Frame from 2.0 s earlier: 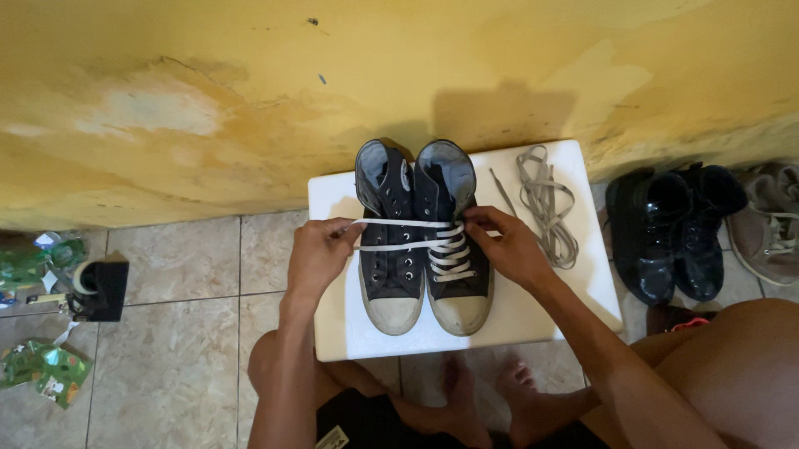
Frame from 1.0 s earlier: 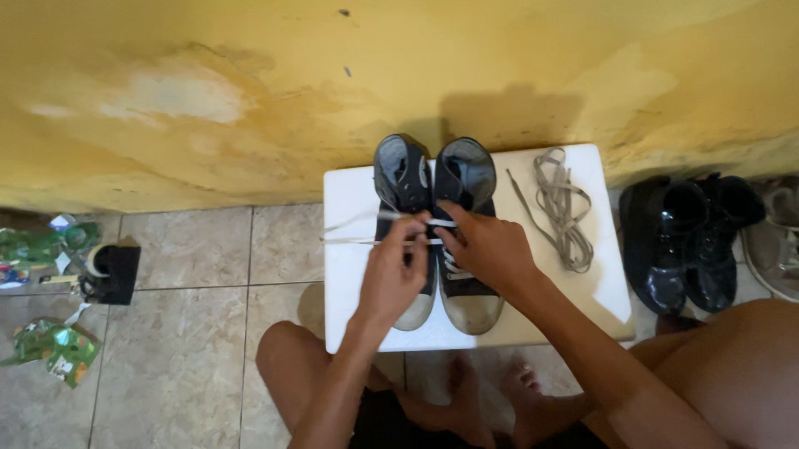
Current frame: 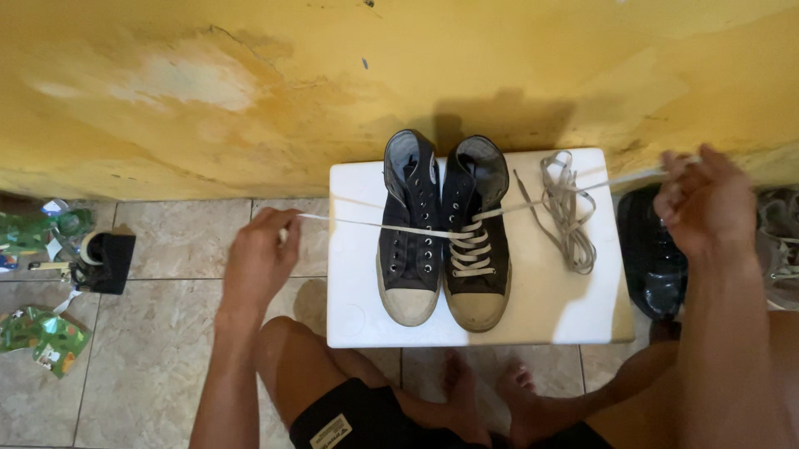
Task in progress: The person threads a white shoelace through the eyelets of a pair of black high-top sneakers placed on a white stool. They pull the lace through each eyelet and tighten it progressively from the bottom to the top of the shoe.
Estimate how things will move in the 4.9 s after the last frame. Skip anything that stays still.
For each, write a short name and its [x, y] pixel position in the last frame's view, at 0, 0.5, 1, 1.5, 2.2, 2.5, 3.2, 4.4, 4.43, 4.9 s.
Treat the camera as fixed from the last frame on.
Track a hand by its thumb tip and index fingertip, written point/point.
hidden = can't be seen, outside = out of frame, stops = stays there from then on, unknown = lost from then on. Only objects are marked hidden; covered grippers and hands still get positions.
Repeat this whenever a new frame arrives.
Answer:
white shoelace: [469, 239] [459, 249] [475, 235] [470, 250] [463, 261] [466, 261] [472, 236] [462, 235] stops
left hand: [297, 222]/[298, 212] [428, 225]/[443, 201] [334, 224]/[339, 209] [349, 245]/[350, 224] [440, 225]/[441, 213] [439, 227]/[439, 209] [441, 230]/[434, 215] [409, 234]/[400, 243] [410, 233]/[400, 243] [408, 234]/[397, 231]
right hand: [706, 141]/[682, 151] [481, 223]/[464, 247] [598, 188]/[582, 214] [544, 238]/[526, 235] [464, 233]/[465, 219] [469, 224]/[469, 218] [699, 179]/[716, 187] [478, 227]/[481, 221] [477, 228]/[480, 221] [480, 221]/[485, 219]

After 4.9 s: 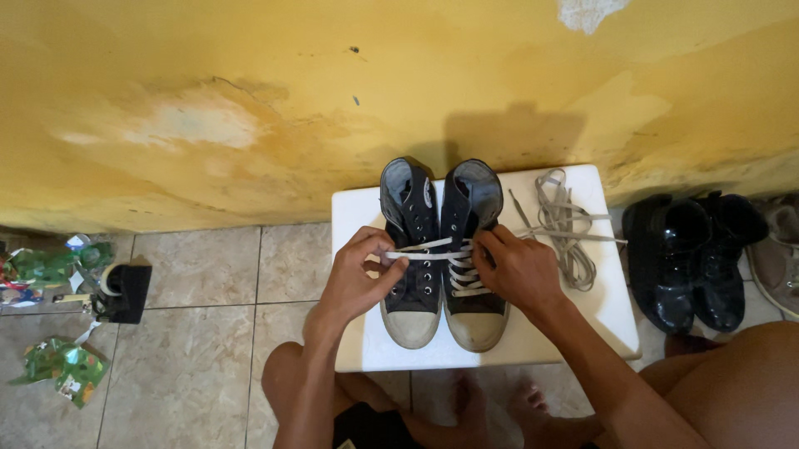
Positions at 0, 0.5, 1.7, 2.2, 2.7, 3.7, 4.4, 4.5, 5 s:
white shoelace: [459, 259] [470, 256] [478, 249] [487, 245] [475, 256] [494, 229] [465, 252] stops
left hand: [406, 260]/[395, 257] [425, 250]/[417, 240] [462, 246]/[445, 229] [484, 222]/[476, 225] [495, 223]/[495, 221] [498, 252]/[491, 243] [348, 214]/[334, 204] [411, 240]/[411, 227] [383, 235]/[389, 223]
right hand: [477, 244]/[482, 241] [538, 238]/[547, 231] [683, 190]/[677, 193] [669, 208]/[672, 183] [609, 257]/[605, 247] [591, 203]/[577, 228] [568, 220]/[568, 205] [520, 234]/[518, 217] [533, 245]/[528, 231]

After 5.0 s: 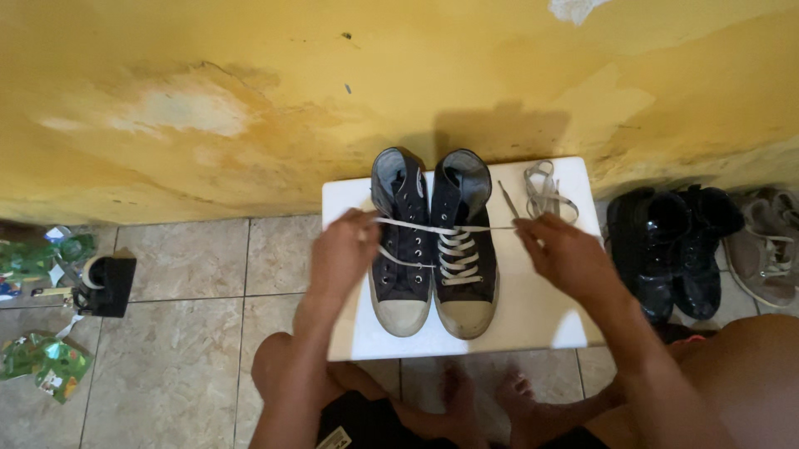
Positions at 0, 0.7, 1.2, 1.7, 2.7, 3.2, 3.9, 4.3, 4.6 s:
white shoelace: [457, 242] [460, 268] [460, 256] [477, 266] [459, 257] [463, 262] [456, 249] stops
left hand: [372, 229]/[378, 216] [532, 222]/[530, 220] [493, 228]/[490, 228] [496, 261]/[494, 260] [467, 211]/[459, 219] [460, 229]/[455, 229] [295, 235]/[292, 237] [229, 259]/[230, 261] [210, 274]/[203, 275]
right hand: [521, 237]/[517, 223] [592, 219]/[585, 201] [647, 211]/[646, 197] [651, 212]/[653, 206] [486, 223]/[481, 219] [476, 227]/[472, 223] [497, 231]/[485, 219] [521, 223]/[506, 214] [497, 237]/[489, 223]

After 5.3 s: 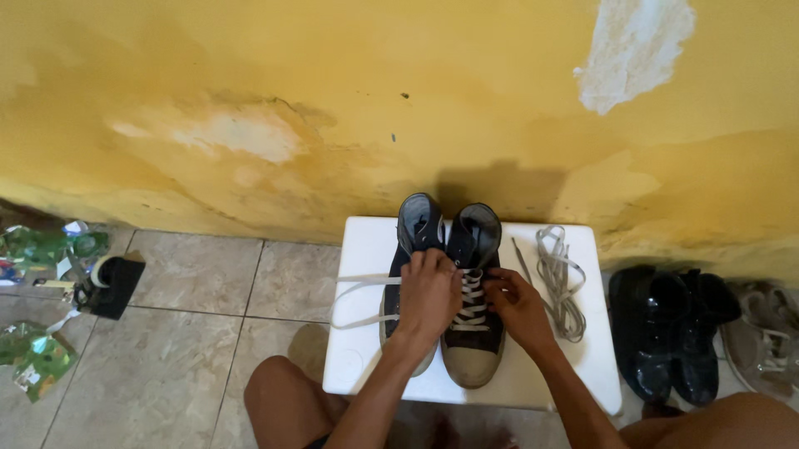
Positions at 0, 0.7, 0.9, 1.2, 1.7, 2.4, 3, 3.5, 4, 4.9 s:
white shoelace: [471, 294] [466, 291] [466, 291] [466, 292] [457, 281] [476, 301] [476, 291] [465, 300] [462, 299] [480, 286]
left hand: [461, 273]/[454, 272] [444, 291]/[443, 281] [434, 289]/[431, 291] [415, 295]/[423, 281] [410, 306]/[416, 293] [361, 359]/[370, 330] [291, 315]/[290, 305] [413, 279]/[417, 266] [444, 264]/[449, 257] [470, 280]/[452, 259]
right hand: [489, 285]/[488, 273] [622, 239]/[606, 264] [652, 262]/[641, 267] [525, 301]/[519, 275] [434, 305]/[435, 279] [532, 288]/[540, 279] [531, 287]/[540, 288] [489, 265]/[489, 249] [469, 275]/[469, 262] [661, 235]/[667, 237]

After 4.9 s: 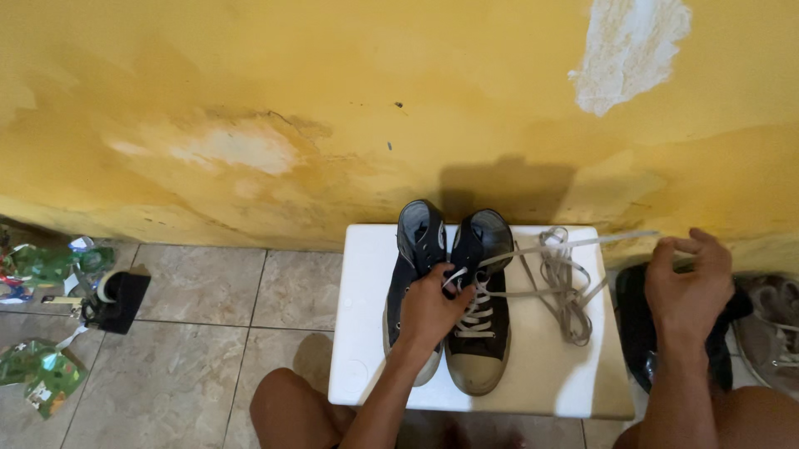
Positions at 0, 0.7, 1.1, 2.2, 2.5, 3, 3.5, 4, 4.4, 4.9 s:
white shoelace: [481, 294] [473, 305] [474, 298] [494, 303] [480, 291] [487, 289] [473, 290] stops
left hand: [470, 289]/[451, 268] [457, 274]/[458, 268] [457, 274]/[450, 260] [494, 295]/[506, 276] [494, 317]/[498, 325] [404, 293]/[413, 277] [224, 219]/[205, 193] [418, 292]/[424, 281] [508, 309]/[507, 294] [511, 306]/[509, 294]
right hand: [662, 238]/[668, 239] [485, 266]/[492, 259] [578, 248]/[582, 245] [545, 286]/[537, 285] [512, 308]/[503, 309] [496, 269]/[507, 268] [502, 270]/[495, 282] [509, 276]/[509, 298] [515, 302]/[504, 307] [517, 293]/[500, 303]

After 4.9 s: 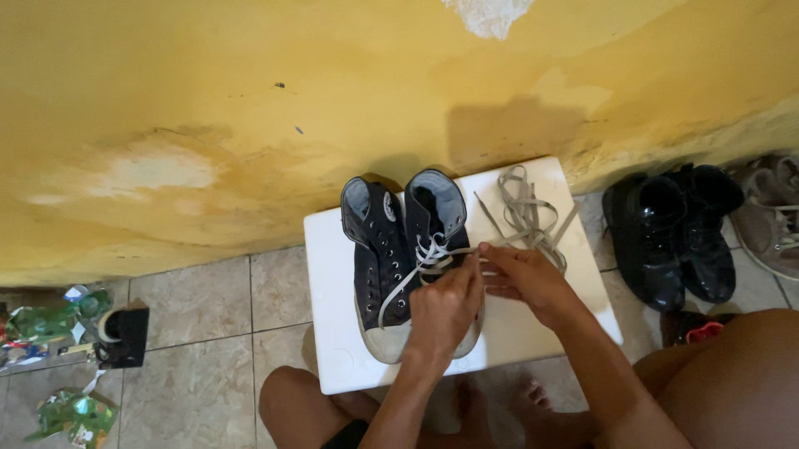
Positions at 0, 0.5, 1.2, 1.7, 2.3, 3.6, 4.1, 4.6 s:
white shoelace: [434, 259] [456, 270] [451, 271] [438, 268] [439, 256] [445, 263] [443, 267] [449, 275]
left hand: [476, 269]/[473, 257] [452, 232]/[447, 218] [443, 236]/[447, 229] [412, 249]/[409, 252] [245, 284]/[246, 284] [426, 244]/[420, 243] [424, 251]/[414, 249] [438, 238]/[436, 235]
right hand: [488, 250]/[477, 261] [475, 240]/[477, 233] [461, 239]/[460, 231] [460, 228]/[455, 198] [476, 216]/[467, 207] [465, 229]/[470, 241] [458, 235]/[451, 244] [462, 237]/[463, 244]

